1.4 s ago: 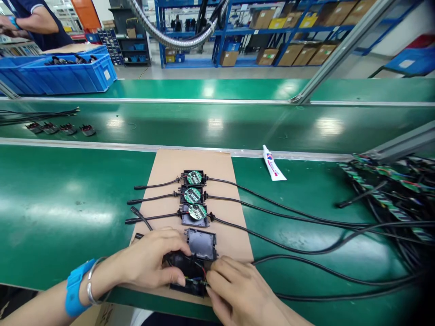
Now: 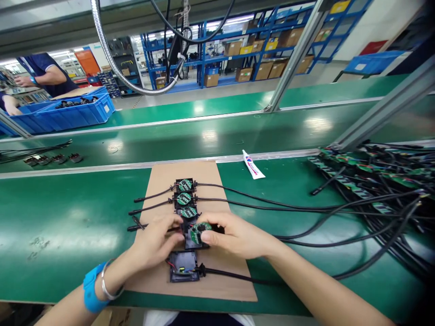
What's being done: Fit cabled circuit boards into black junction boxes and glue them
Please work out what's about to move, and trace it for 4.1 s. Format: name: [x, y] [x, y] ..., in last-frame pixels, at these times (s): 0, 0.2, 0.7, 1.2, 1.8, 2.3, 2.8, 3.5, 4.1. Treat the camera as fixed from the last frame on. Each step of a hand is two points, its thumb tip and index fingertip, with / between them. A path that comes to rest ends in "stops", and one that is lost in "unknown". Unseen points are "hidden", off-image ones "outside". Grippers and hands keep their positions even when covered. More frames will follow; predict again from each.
white glue tube: [253, 166] [253, 166] [253, 166] [253, 166] [251, 164] [199, 171] [192, 184] [181, 143] [177, 161]
round green circuit board with cables: [184, 270] [184, 270] [184, 270] [182, 260] [177, 208] stops
left hand: [181, 237]/[181, 228] [170, 233]/[174, 236] [163, 263]/[167, 251] [154, 264]/[164, 251] [168, 228]/[177, 219] [203, 186]/[203, 200] [195, 197]/[194, 211] unknown
right hand: [202, 237]/[199, 234] [213, 230]/[213, 225] [223, 257]/[223, 255] [229, 258]/[227, 270] [245, 163]/[247, 167] [196, 173]/[199, 186] [193, 191]/[195, 203] [179, 171]/[162, 163] [176, 146]/[180, 159]

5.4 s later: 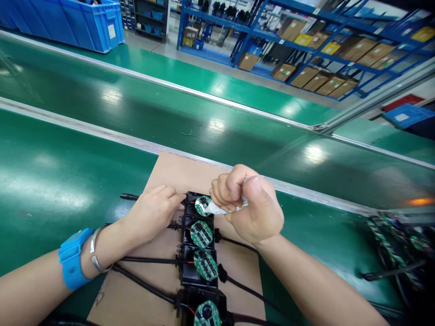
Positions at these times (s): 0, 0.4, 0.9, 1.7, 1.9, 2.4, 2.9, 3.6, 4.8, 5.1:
white glue tube: [230, 205] [238, 203] [244, 200] [231, 237] [237, 241] [238, 227] [233, 260] [259, 285] outside outside
round green circuit board with cables: [205, 264] [205, 264] [205, 264] [205, 264] [205, 264] [205, 264] [205, 264] [205, 264] outside outside
round green circuit board with cables: [201, 234] [201, 234] [201, 234] [201, 234] [201, 234] [201, 234] [203, 264] stops
round green circuit board with cables: [204, 206] [204, 206] [204, 206] [200, 234] stops
left hand: [180, 204]/[183, 199] [180, 205]/[184, 199] [181, 214]/[186, 208] [174, 281]/[196, 247] [170, 281]/[196, 245] [168, 284]/[196, 252] [176, 316]/[203, 284] [170, 319]/[201, 283] outside outside
right hand: [251, 176]/[239, 203] [267, 170]/[252, 198] [288, 165]/[267, 198] [261, 201]/[249, 234] [271, 205]/[257, 239] [273, 196]/[258, 226] [271, 218]/[256, 254] [306, 242]/[284, 280] unknown

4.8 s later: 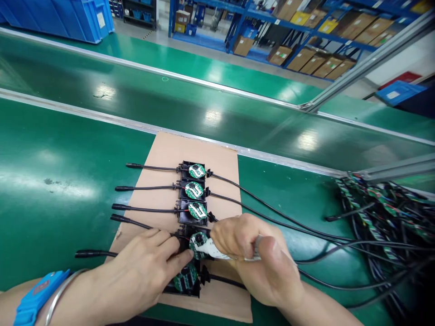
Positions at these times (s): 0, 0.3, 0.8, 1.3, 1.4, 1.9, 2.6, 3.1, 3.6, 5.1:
white glue tube: [228, 251] [233, 262] [235, 245] [232, 289] [223, 283] [213, 274] [226, 287] [225, 286] [215, 287] [274, 172]
left hand: [164, 264]/[192, 255] [161, 264]/[192, 254] [158, 265]/[192, 252] [165, 284]/[180, 275] [167, 280]/[180, 268] [167, 281]/[181, 264] [168, 279]/[181, 264] [167, 279]/[182, 263] outside/[231, 323] [162, 287]/[174, 272]
right hand: [274, 235]/[254, 262] [283, 253]/[259, 273] [281, 229]/[259, 251] unknown

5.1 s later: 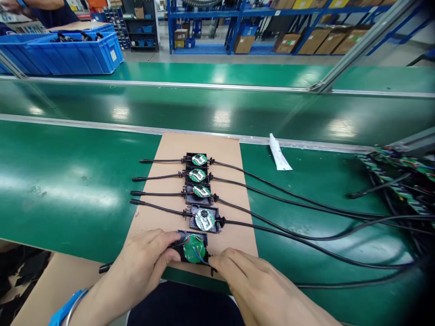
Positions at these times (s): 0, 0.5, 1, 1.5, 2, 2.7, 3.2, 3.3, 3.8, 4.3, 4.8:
round green circuit board with cables: [194, 248] [190, 243] [191, 243] [189, 239] [187, 246] [195, 244] stops
left hand: [172, 248]/[182, 237] [169, 244]/[181, 226] [166, 240]/[175, 247] [166, 244]/[176, 246] [161, 245]/[177, 240] [181, 260]/[195, 260] [186, 267]/[205, 247] [189, 268]/[205, 246] [195, 275]/[208, 254] [177, 213]/[181, 216] [189, 209]/[192, 214]
right hand: [247, 286]/[214, 275] [205, 266]/[191, 245] [203, 263]/[191, 246] [184, 263]/[179, 239] [199, 262]/[189, 250] [213, 250]/[214, 265] [222, 253]/[216, 257] [222, 253]/[216, 256] [220, 257]/[218, 264] [244, 231]/[233, 225] [237, 242]/[227, 243]

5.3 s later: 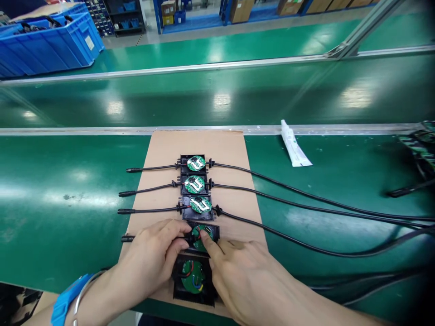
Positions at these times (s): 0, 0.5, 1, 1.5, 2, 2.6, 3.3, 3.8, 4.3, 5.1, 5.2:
left hand: [181, 238]/[191, 231] [177, 241]/[186, 244] [175, 247]/[188, 241] [170, 243]/[186, 239] [193, 253]/[205, 253] [187, 253]/[215, 245] [195, 260]/[218, 242] [172, 211]/[176, 209] [178, 207]/[182, 210] [179, 204]/[185, 209] [179, 204]/[182, 213]
right hand: [218, 270]/[200, 235] [217, 265]/[199, 234] [215, 266]/[199, 234] [184, 267]/[186, 253] [236, 263]/[226, 259] [230, 240]/[231, 256] [228, 240]/[225, 244] [231, 216]/[225, 211] [226, 222]/[211, 223] [212, 229]/[198, 210] [212, 229]/[198, 209]

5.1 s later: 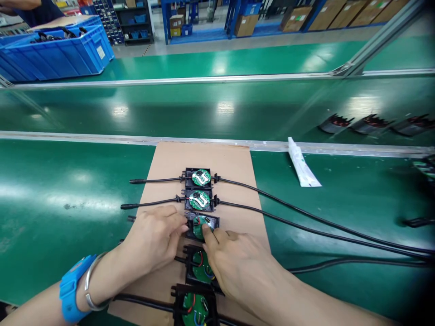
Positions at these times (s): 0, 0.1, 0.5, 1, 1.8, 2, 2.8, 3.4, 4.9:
round green circuit board with cables: [202, 226] [202, 226] [202, 225] [200, 228] [207, 230] [207, 229] [208, 231] [210, 240] hidden
black junction box: [202, 226] [202, 227] [202, 227] [205, 232] [207, 234] [207, 233] [207, 235] [209, 244] hidden
left hand: [182, 224]/[188, 228] [182, 224]/[185, 233] [177, 224]/[177, 230] [184, 225]/[190, 232] [198, 249]/[203, 253] [196, 248]/[213, 246] [194, 248]/[220, 236] [193, 241]/[215, 232] [182, 198]/[181, 206]
right hand: [216, 251]/[201, 228] [216, 251]/[201, 227] [212, 246]/[203, 232] [194, 257]/[197, 260] [236, 243]/[235, 257] [237, 243]/[239, 257] [235, 234]/[228, 244] [236, 231]/[227, 238] [215, 212]/[199, 206]

